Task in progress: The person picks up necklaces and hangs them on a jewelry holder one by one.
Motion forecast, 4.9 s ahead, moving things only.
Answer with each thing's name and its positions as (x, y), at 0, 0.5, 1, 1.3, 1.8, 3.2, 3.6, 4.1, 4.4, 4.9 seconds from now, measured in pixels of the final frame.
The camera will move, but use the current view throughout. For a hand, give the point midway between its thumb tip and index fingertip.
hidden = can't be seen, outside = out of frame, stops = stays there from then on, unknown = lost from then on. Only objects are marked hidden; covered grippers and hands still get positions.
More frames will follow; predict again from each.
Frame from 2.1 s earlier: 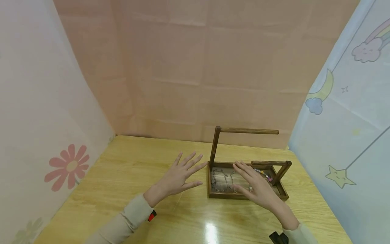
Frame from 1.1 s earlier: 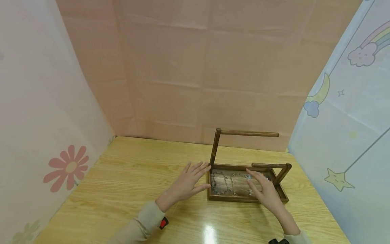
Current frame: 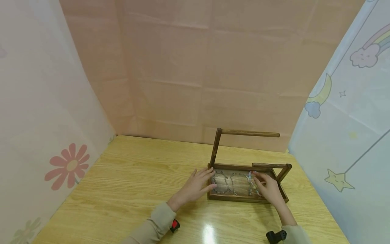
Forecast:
pastel beaded necklace with pink pendant: (254, 183) (254, 183) (254, 183) (254, 183) (254, 183) (256, 178) (257, 179) (259, 180) stops
right hand: (258, 178) (258, 180) (256, 183) (256, 184) (255, 185) (261, 183) (261, 180) (263, 177) (265, 175) (267, 174)

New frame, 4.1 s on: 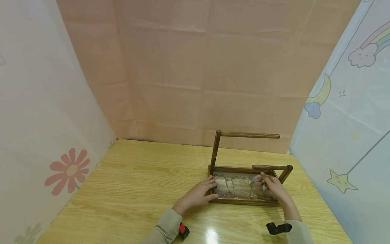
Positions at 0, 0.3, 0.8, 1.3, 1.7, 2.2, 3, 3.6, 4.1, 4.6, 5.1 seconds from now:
pastel beaded necklace with pink pendant: (260, 182) (261, 180) (261, 181) (263, 180) (263, 180) (264, 179) (264, 178) (265, 176) (265, 173) (263, 170) (261, 166)
right hand: (264, 179) (266, 177) (268, 176) (269, 176) (270, 176) (272, 175) (275, 173) (276, 168) (276, 164) (275, 159) (272, 156)

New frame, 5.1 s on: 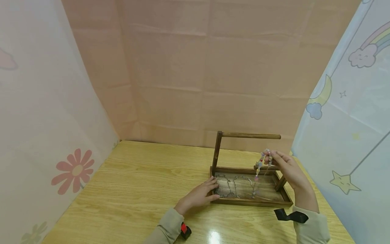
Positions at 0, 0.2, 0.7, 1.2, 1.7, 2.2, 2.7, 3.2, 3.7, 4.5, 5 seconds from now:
pastel beaded necklace with pink pendant: (262, 166) (261, 166) (259, 164) (256, 161) (253, 158) (252, 153) (253, 152) (255, 151) (259, 151) (269, 153) (271, 154)
right hand: (273, 157) (271, 157) (270, 152) (266, 148) (264, 145) (263, 140) (264, 137) (266, 136) (270, 137) (280, 139) (283, 141)

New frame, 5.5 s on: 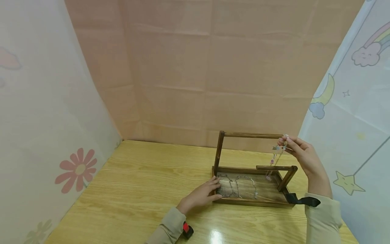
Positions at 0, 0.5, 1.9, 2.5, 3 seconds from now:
pastel beaded necklace with pink pendant: (277, 155) (281, 154) (279, 150) (277, 148) (272, 147)
right hand: (290, 141) (293, 140) (292, 133) (290, 131) (285, 130)

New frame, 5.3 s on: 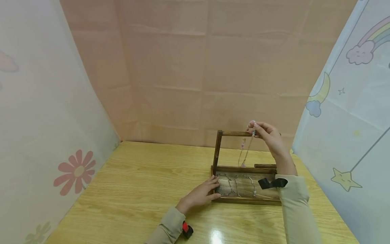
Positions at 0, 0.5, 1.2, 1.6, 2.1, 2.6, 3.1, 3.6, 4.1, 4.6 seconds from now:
pastel beaded necklace with pink pendant: (246, 142) (244, 142) (238, 142) (234, 143) (231, 145) (229, 146) (226, 148) stops
right hand: (257, 125) (253, 125) (247, 125) (242, 126) (238, 129) (236, 131) (232, 136) (232, 141) (231, 145) (233, 144)

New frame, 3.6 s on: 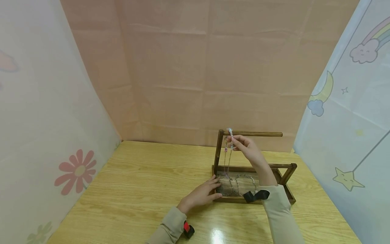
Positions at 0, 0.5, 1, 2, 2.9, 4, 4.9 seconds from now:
right hand: (234, 141) (232, 144) (234, 144) (237, 157) (240, 166) (248, 168) (254, 169)

